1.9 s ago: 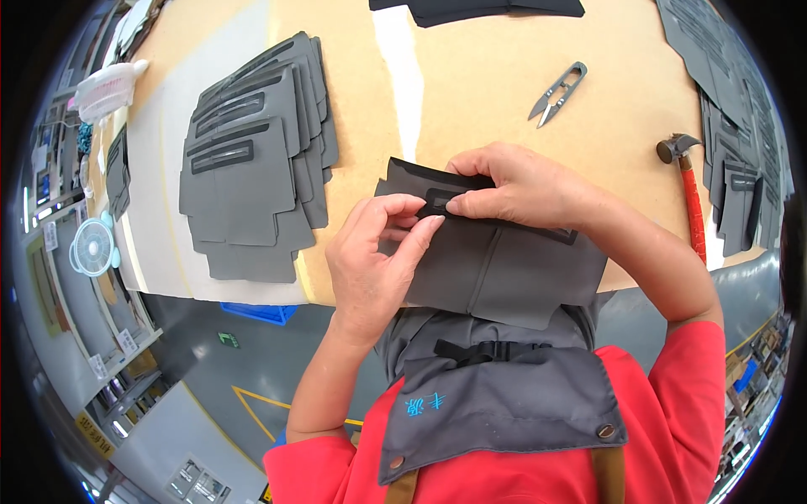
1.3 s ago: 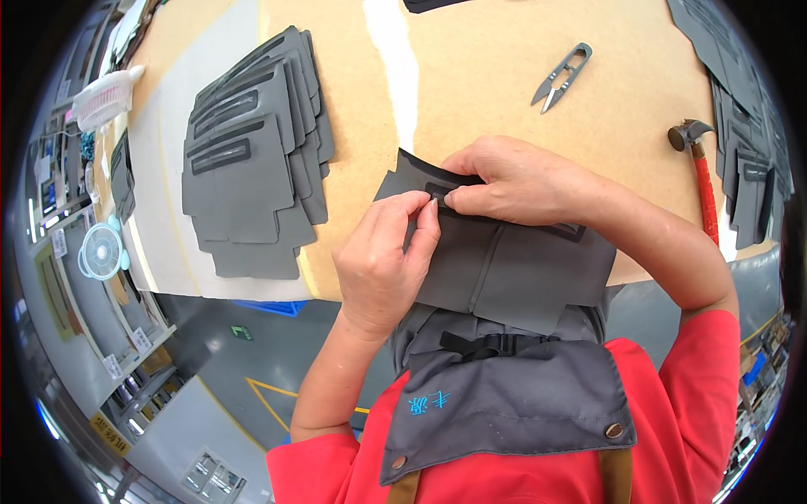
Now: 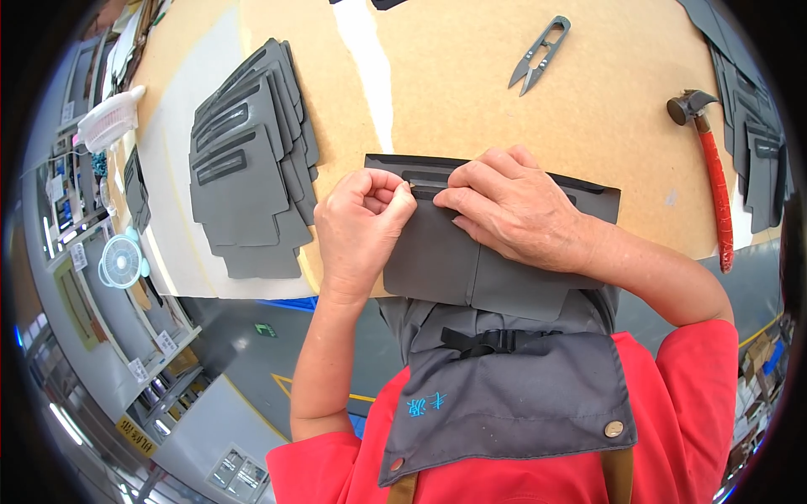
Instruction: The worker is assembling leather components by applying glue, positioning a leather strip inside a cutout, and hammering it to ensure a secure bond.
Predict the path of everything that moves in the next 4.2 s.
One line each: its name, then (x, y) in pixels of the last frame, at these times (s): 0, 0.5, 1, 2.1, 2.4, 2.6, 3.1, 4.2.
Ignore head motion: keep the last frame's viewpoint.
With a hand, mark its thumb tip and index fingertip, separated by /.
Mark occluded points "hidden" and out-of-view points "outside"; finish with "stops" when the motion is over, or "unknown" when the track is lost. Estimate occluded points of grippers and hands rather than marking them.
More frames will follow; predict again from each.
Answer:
grey leather panel with slot cutout: (485, 237) (484, 236) (485, 231) (484, 236) (488, 213) (489, 220) (493, 218) (493, 210)
left hand: (401, 186)/(396, 187) (400, 180)/(383, 174) (407, 176)/(391, 172) (525, 193)/(531, 140) (513, 160)/(512, 144) (525, 155)/(522, 151) (536, 153)/(538, 171) (513, 230)/(516, 220)
right hand: (471, 221)/(448, 201) (469, 219)/(449, 201) (475, 213)/(452, 197) (582, 169)/(587, 149) (573, 181)/(570, 157) (556, 165)/(554, 150) (551, 180)/(564, 163) (570, 148)/(579, 148)

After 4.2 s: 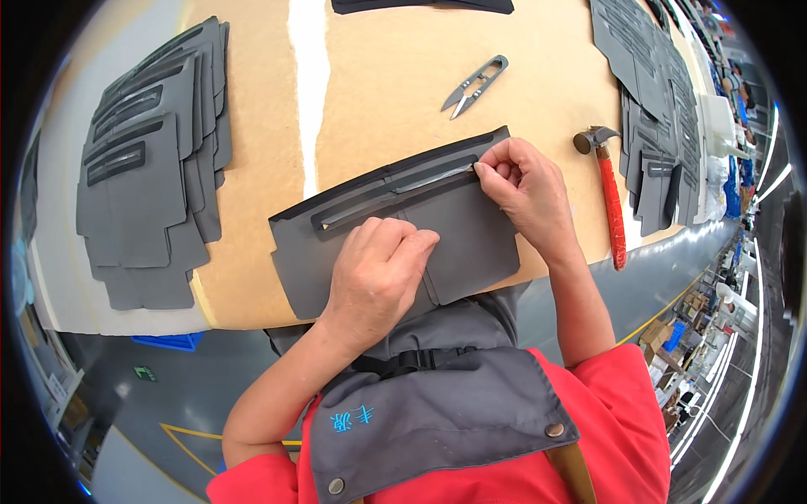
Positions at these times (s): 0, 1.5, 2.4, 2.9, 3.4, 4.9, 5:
grey leather panel with slot cutout: (403, 229) (403, 237) (408, 245) stops
left hand: (424, 248)/(430, 238) (422, 250)/(430, 239) (351, 225)/(340, 194) (343, 201)/(334, 199) (345, 193)/(335, 191) (334, 219)/(357, 186) (334, 222)/(356, 187)
right hand: (482, 171)/(490, 172) (454, 161)/(466, 143) (402, 198)/(411, 176) (392, 201)/(392, 190) (397, 206)/(374, 190) (402, 218)/(374, 190) (401, 217)/(377, 189)

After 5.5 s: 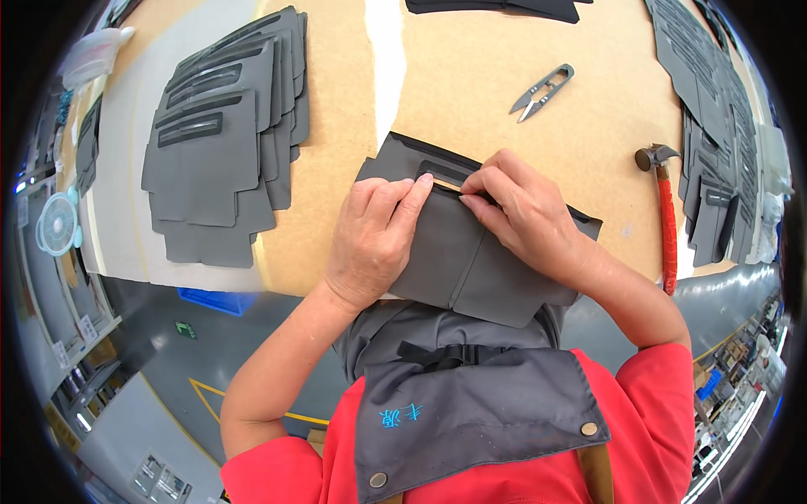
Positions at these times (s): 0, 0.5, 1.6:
left hand: (400, 209)/(430, 177) (404, 210)/(435, 183) (423, 233)/(455, 198)
right hand: (474, 205)/(478, 192) (484, 208)/(474, 193) (508, 233)/(488, 210)

